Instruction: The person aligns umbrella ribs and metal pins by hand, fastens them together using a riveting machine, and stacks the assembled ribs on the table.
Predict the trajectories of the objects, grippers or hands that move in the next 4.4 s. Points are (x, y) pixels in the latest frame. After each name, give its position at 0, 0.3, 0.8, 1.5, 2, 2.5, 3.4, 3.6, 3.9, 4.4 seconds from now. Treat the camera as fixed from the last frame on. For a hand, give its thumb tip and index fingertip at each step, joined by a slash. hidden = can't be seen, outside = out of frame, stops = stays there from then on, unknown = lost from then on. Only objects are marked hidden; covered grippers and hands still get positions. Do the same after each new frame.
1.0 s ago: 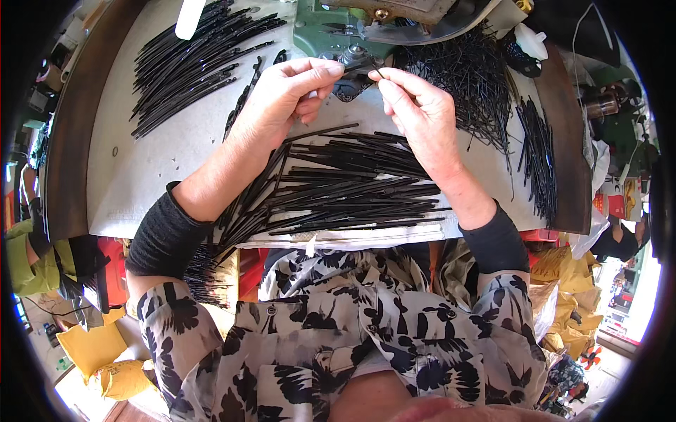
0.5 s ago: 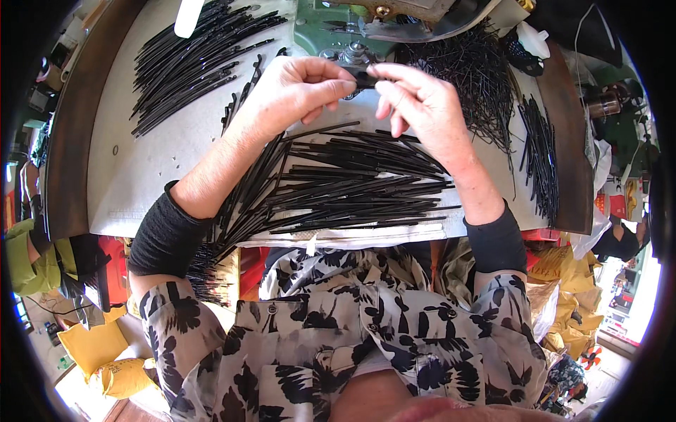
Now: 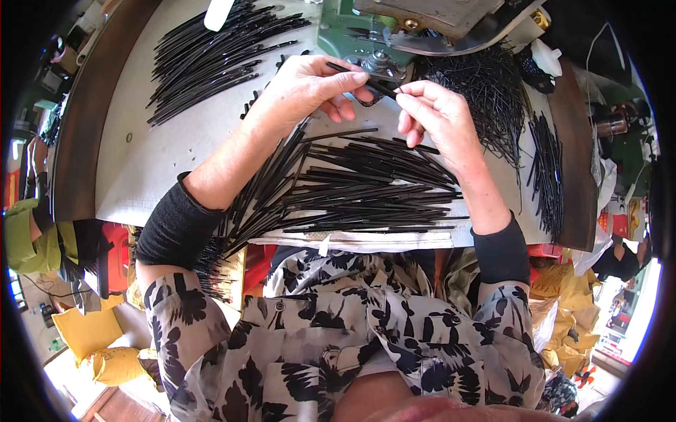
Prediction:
black umbrella rib: (361, 80) (359, 106) (331, 119) (327, 123) (364, 78) (355, 96) (347, 97) (344, 95) (341, 91) (341, 81)
thin black wire pin: (391, 85) (389, 88) (405, 88) (446, 76) hidden hidden hidden hidden hidden hidden
thin black wire pin: hidden hidden hidden hidden hidden (386, 86) (391, 84) (390, 83) (394, 76) (391, 63)
left hand: (365, 75)/(364, 80) (365, 95)/(356, 108) (351, 111)/(337, 128) (349, 120)/(334, 131) (363, 69)/(364, 82) (367, 82)/(364, 89) (366, 80)/(367, 89) (365, 76)/(366, 87) (369, 70)/(369, 82) (370, 58)/(370, 70)
right hand: (402, 97)/(395, 96) (413, 93)/(406, 96) (430, 87)/(424, 90) (454, 86)/(446, 90) (390, 109)/(380, 110) (393, 97)/(383, 90) (397, 94)/(386, 89) (397, 94)/(386, 89) (400, 84)/(389, 80) (399, 74)/(388, 71)

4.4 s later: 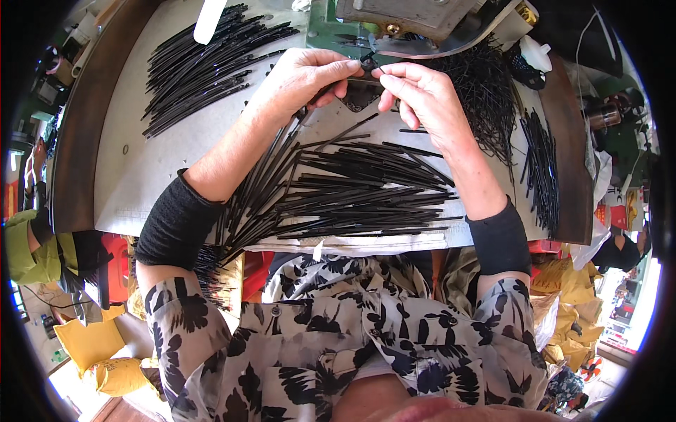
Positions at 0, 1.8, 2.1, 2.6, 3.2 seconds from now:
black umbrella rib: (331, 89) (349, 96) (361, 87) (354, 88) (388, 117)
thin black wire pin: (379, 69) (373, 96) (380, 79) (387, 80) hidden
left hand: (358, 65)/(358, 77) (366, 75)/(366, 85) (368, 85)/(368, 90) (360, 88)/(361, 94) (329, 111)/(328, 105)
right hand: (387, 79)/(376, 76) (375, 107)/(359, 108) (385, 99)/(370, 99) (398, 95)/(385, 95) (430, 72)/(412, 69)

